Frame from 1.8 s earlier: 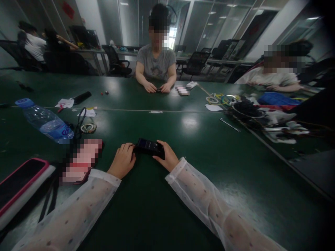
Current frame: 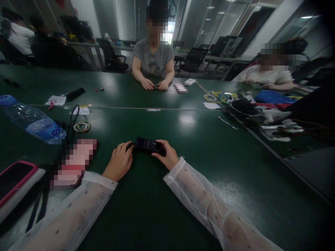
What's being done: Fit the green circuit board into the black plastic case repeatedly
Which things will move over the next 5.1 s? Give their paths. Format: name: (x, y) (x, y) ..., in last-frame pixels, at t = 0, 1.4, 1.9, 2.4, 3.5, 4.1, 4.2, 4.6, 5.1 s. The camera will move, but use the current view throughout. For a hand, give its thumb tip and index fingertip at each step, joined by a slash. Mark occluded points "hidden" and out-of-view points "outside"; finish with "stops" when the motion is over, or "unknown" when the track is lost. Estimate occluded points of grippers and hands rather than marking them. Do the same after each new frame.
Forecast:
black plastic case: (150, 146) (165, 136) (167, 138) (166, 138) (152, 141) (149, 147) stops
right hand: (153, 154)/(156, 141) (166, 142)/(174, 136) (167, 142)/(177, 134) (165, 143)/(174, 136) (158, 149)/(163, 137) (152, 155)/(156, 142) stops

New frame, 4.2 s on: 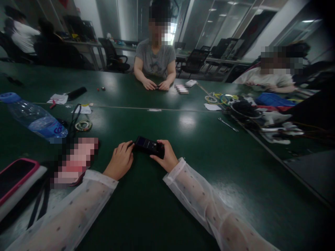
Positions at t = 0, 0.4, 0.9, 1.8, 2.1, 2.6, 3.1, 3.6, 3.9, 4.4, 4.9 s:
black plastic case: (150, 146) (150, 146) (150, 147) (156, 140) (166, 137) (166, 139) (166, 139) (165, 138) (165, 135) (149, 145) (149, 146)
right hand: (152, 155)/(157, 141) (152, 156)/(156, 141) (153, 155)/(155, 143) (159, 148)/(165, 137) (166, 143)/(174, 137) (167, 142)/(176, 135) (167, 142)/(173, 137) (166, 144)/(173, 137) (166, 144)/(173, 135) (153, 152)/(157, 140) (151, 155)/(155, 142)

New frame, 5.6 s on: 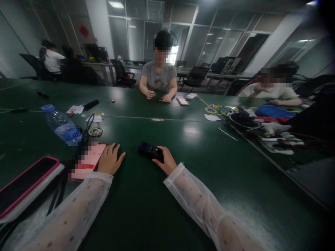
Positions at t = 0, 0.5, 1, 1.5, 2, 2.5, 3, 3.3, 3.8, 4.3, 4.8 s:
black plastic case: (151, 151) (151, 152) (157, 146) (164, 146) (164, 144) (164, 143) (163, 145) (164, 145) (163, 142) (154, 147) (151, 151)
left hand: (124, 154)/(120, 146) (117, 153)/(116, 146) (138, 156)/(140, 149) stops
right hand: (154, 160)/(157, 147) (154, 160)/(157, 147) (160, 153)/(166, 143) (166, 151)/(171, 143) (164, 151)/(168, 144) (159, 154)/(159, 147) (165, 151)/(166, 144) (165, 150)/(173, 141) (165, 150)/(172, 141) (157, 154)/(162, 143) (154, 157)/(158, 145)

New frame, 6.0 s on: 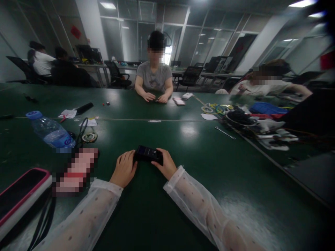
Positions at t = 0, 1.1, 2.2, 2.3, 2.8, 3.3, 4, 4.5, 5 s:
black plastic case: (149, 155) (150, 155) (164, 148) (165, 148) (164, 148) (164, 148) (157, 148) (152, 155) (151, 155)
right hand: (154, 162)/(157, 149) (154, 162)/(157, 151) (166, 153)/(173, 144) (166, 153)/(173, 144) (165, 153)/(171, 145) (165, 153)/(172, 146) (159, 155)/(165, 146) (155, 160)/(158, 149) (154, 163)/(157, 150)

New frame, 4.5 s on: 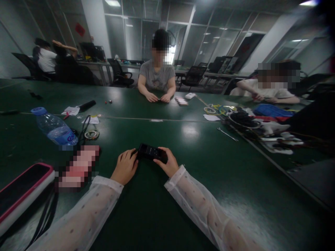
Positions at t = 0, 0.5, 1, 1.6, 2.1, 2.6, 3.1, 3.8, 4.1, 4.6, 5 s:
black plastic case: (153, 153) (152, 154) (152, 154) (152, 154) (165, 144) (164, 147) (164, 147) (164, 148) (164, 147) (163, 144) (154, 149)
right hand: (156, 159)/(159, 148) (155, 161)/(158, 149) (155, 161)/(158, 149) (155, 161)/(158, 150) (166, 151)/(174, 144) (165, 153)/(172, 145) (166, 152)/(172, 145) (166, 153)/(171, 145) (166, 153)/(171, 146) (166, 152)/(173, 143) (159, 156)/(164, 145)

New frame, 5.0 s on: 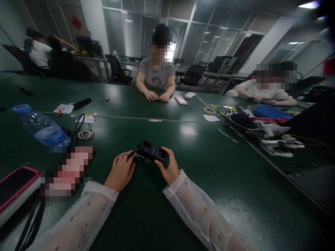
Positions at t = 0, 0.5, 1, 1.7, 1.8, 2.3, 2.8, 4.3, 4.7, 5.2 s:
black plastic case: (152, 152) (151, 156) (150, 155) (156, 151) (163, 146) (165, 149) (165, 149) (151, 153) stops
right hand: (157, 160)/(163, 148) (154, 162)/(157, 150) (153, 164)/(156, 150) (159, 159)/(165, 148) (164, 155)/(172, 146) (166, 155)/(173, 148) (169, 152)/(177, 146) (156, 161)/(159, 148) (153, 164)/(158, 149) (153, 163)/(156, 151)

